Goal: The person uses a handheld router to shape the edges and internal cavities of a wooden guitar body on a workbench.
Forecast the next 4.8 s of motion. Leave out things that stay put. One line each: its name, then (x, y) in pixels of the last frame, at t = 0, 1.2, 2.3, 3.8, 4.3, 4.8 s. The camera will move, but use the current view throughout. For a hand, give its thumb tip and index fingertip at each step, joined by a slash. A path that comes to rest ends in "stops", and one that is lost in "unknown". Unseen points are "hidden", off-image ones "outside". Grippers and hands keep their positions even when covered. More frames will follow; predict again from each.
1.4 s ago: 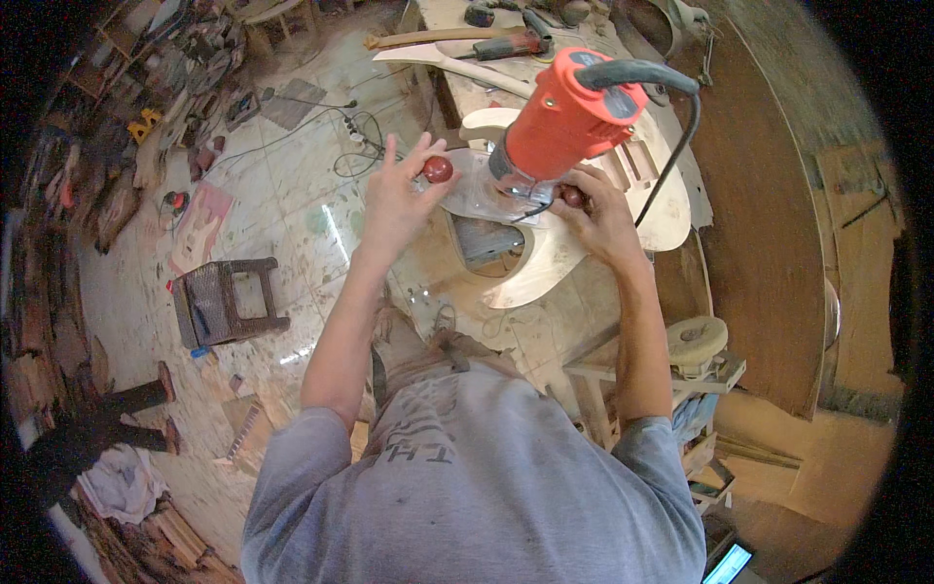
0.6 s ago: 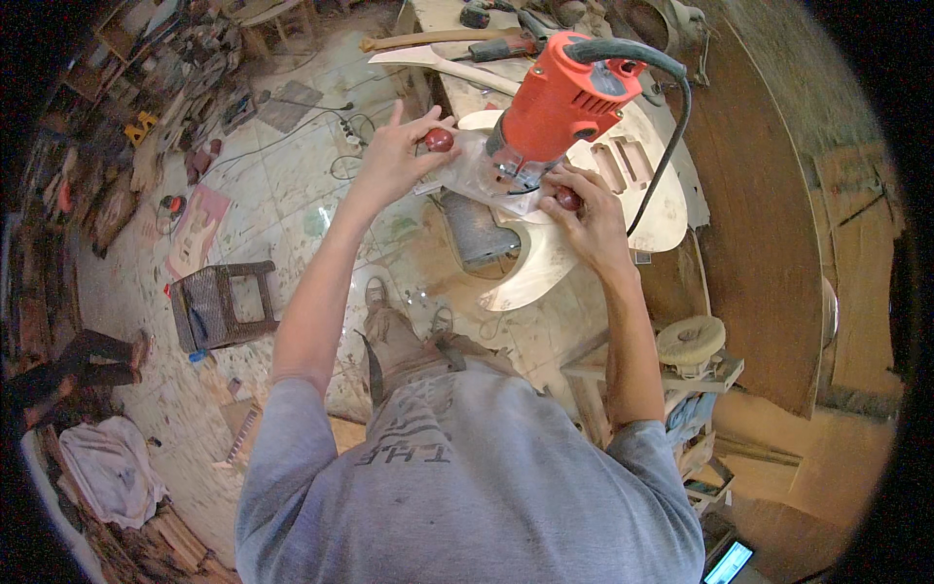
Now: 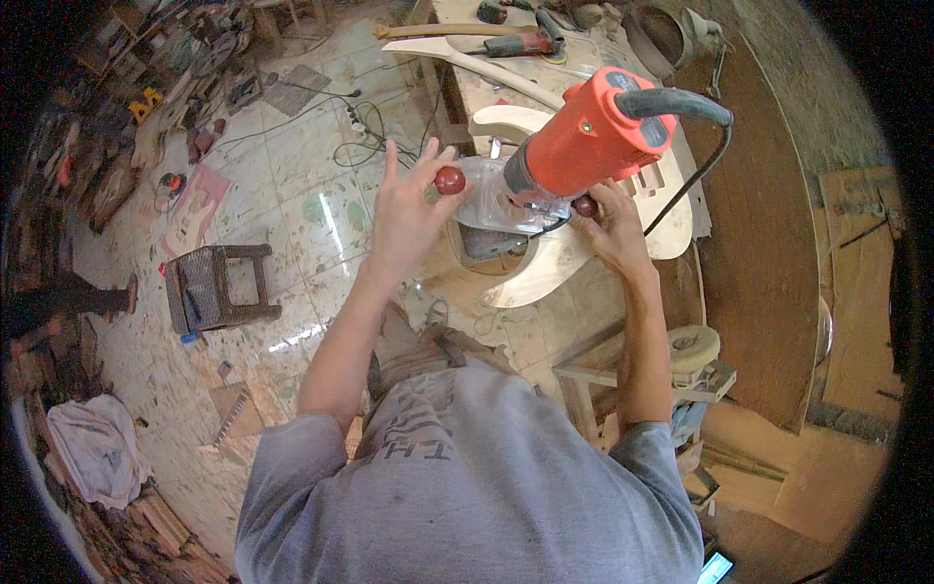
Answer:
red handheld router with clear base: (568, 152) (570, 150) (570, 147) (587, 164) (592, 178) (583, 155)
left hand: (466, 193)/(456, 163) (465, 187)/(455, 157) (464, 178)/(454, 148) (475, 188)/(465, 157) (477, 208)/(465, 176) (479, 183)/(467, 156)
right hand: (564, 213)/(567, 188) (564, 214)/(566, 190) (561, 216)/(564, 191) (570, 225)/(578, 208) (579, 227)/(583, 214) (571, 219)/(580, 203)

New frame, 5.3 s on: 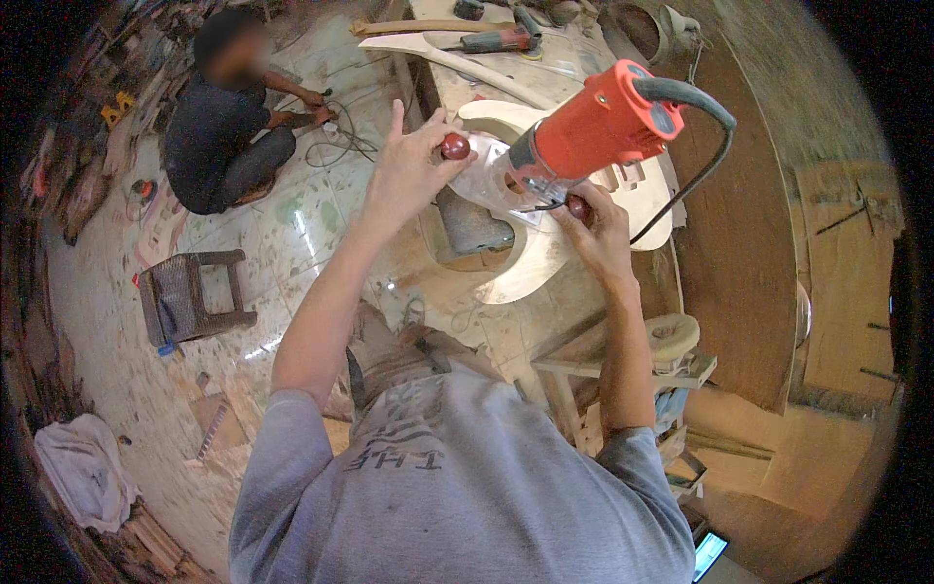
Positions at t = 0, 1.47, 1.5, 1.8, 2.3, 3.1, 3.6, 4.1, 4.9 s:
red handheld router with clear base: (574, 140) (580, 154) (582, 151) (578, 131) (583, 157) (590, 153) (594, 157) (569, 143) (557, 131)
left hand: (469, 160)/(459, 137) (474, 177)/(464, 151) (474, 173)/(465, 147) (476, 151)/(470, 129) (478, 186)/(466, 160) (486, 177)/(476, 152) (488, 179)/(479, 151) (468, 180)/(456, 154) (461, 171)/(445, 150)
right hand: (555, 209)/(561, 191) (569, 217)/(575, 200) (568, 217)/(574, 199) (559, 208)/(567, 187) (570, 215)/(573, 195) (577, 213)/(579, 192) (578, 214)/(582, 197) (557, 202)/(564, 182) (550, 196)/(555, 175)

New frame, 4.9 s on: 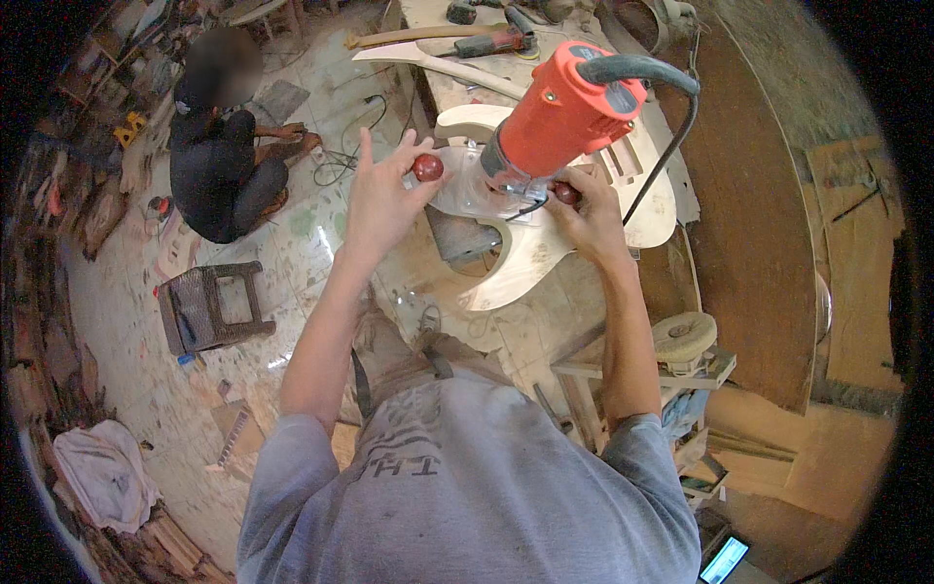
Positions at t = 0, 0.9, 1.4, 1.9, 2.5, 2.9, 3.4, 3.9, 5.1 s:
red handheld router with clear base: (541, 128) (539, 139) (541, 155) (528, 149) (517, 122) (513, 113) (520, 135) (536, 132) (752, 343)
left hand: (447, 178)/(430, 157) (439, 192)/(418, 163) (438, 214)/(414, 185) (428, 209)/(407, 182) (428, 175)/(409, 148) (423, 170)/(408, 139) (425, 195)/(409, 177) (442, 189)/(422, 158) (467, 250)/(497, 222)
right hand: (540, 196)/(545, 174) (539, 199)/(542, 177) (540, 210)/(543, 190) (532, 211)/(535, 187) (521, 195)/(527, 173) (517, 188)/(521, 164) (523, 196)/(528, 174) (535, 203)/(540, 176) (759, 318)/(794, 339)

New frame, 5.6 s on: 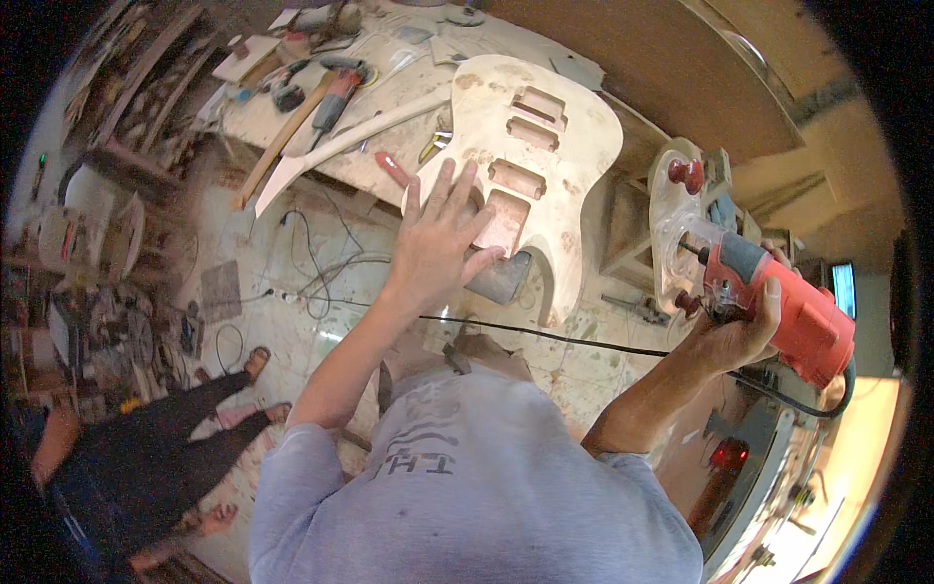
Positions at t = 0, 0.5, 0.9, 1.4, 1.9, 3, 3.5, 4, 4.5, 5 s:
red handheld router with clear base: (762, 289) (697, 395) (590, 202) (578, 188) (572, 184) (571, 187) (577, 180) (577, 201) (567, 186) (567, 174)
left hand: (497, 253)/(492, 214) (454, 183)/(466, 171) (467, 167)/(495, 152) (486, 185)/(503, 162) (491, 172)/(505, 152) (495, 178)/(508, 155) (504, 177)/(514, 143) (507, 183)/(520, 162) (503, 176)/(515, 157) (497, 171)/(499, 110)
right hand: (774, 279)/(810, 279) (694, 358)/(757, 365) (545, 166)/(592, 173) (519, 165)/(565, 167) (500, 160)/(546, 160) (502, 163)/(545, 164) (500, 148)/(552, 150) (507, 173)/(546, 175) (500, 162)/(539, 162) (499, 150)/(542, 152)

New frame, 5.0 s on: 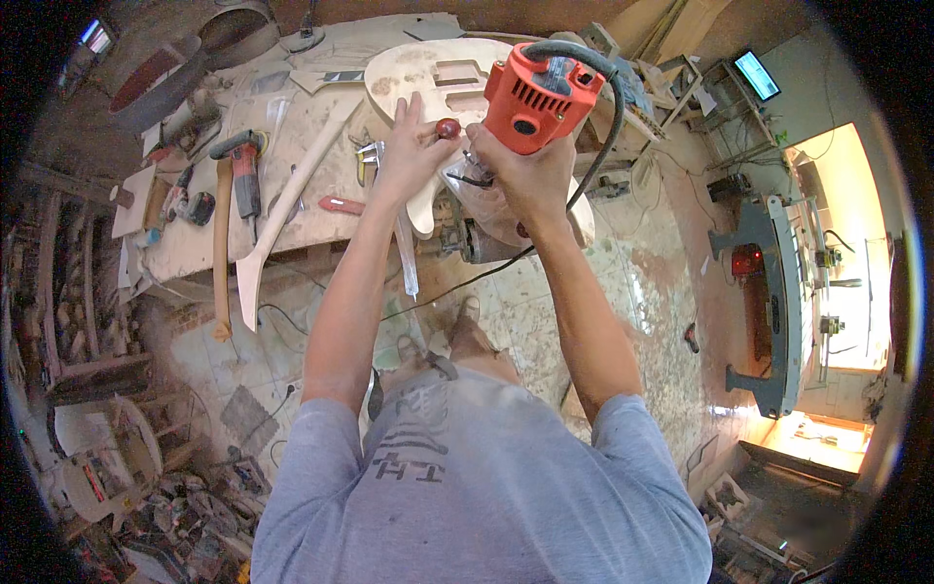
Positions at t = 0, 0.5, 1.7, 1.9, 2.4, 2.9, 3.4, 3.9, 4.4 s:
red handheld router with clear base: (522, 120) (541, 136) (577, 153) (574, 139) (557, 117) (569, 139) (547, 124) (543, 134) (545, 138)
left hand: (448, 150)/(417, 96) (463, 154)/(463, 131) (491, 171)/(481, 148) (490, 162)/(480, 143) (473, 149)/(467, 128) (481, 165)/(476, 139) (469, 146)/(459, 121) (465, 150)/(461, 128) (463, 154)/(463, 130)
right hand: (474, 129)/(506, 112) (488, 145)/(518, 126) (529, 160)/(557, 133) (526, 152)/(549, 125) (510, 135)/(532, 110) (521, 154)/(546, 122) (498, 134)/(522, 124) (489, 140)/(513, 131) (488, 145)/(517, 133)

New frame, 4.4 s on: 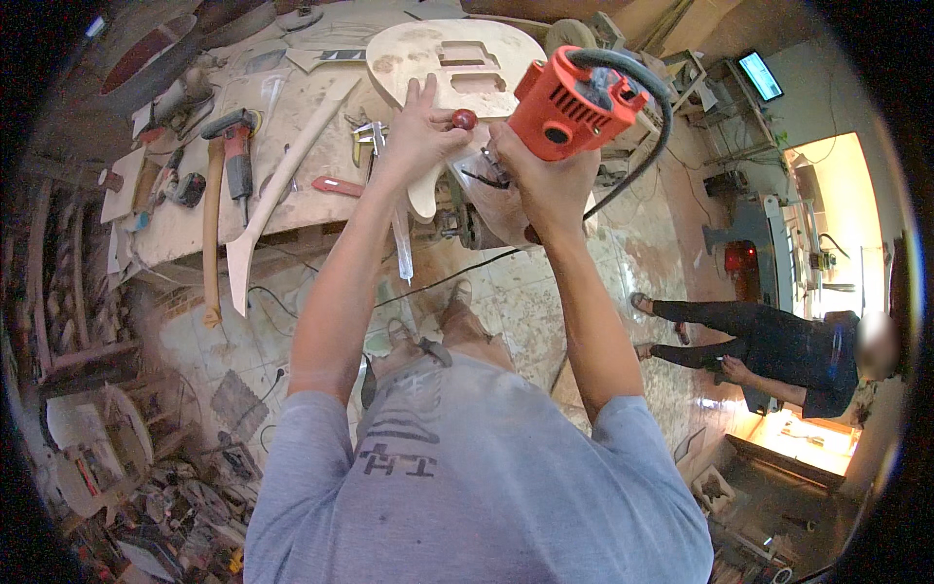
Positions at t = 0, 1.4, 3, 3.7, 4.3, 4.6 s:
red handheld router with clear base: (552, 124) (550, 107) (564, 91) (571, 108) (591, 137) (593, 145)
left hand: (464, 136)/(465, 112) (467, 130)/(462, 104) (476, 126)/(454, 101) (477, 140)/(472, 113) (490, 160)/(485, 130) (492, 167)/(487, 136)
right hand: (495, 128)/(525, 117) (501, 120)/(526, 108) (525, 108)/(536, 86) (528, 122)/(546, 106) (540, 149)/(565, 118) (543, 159)/(569, 126)

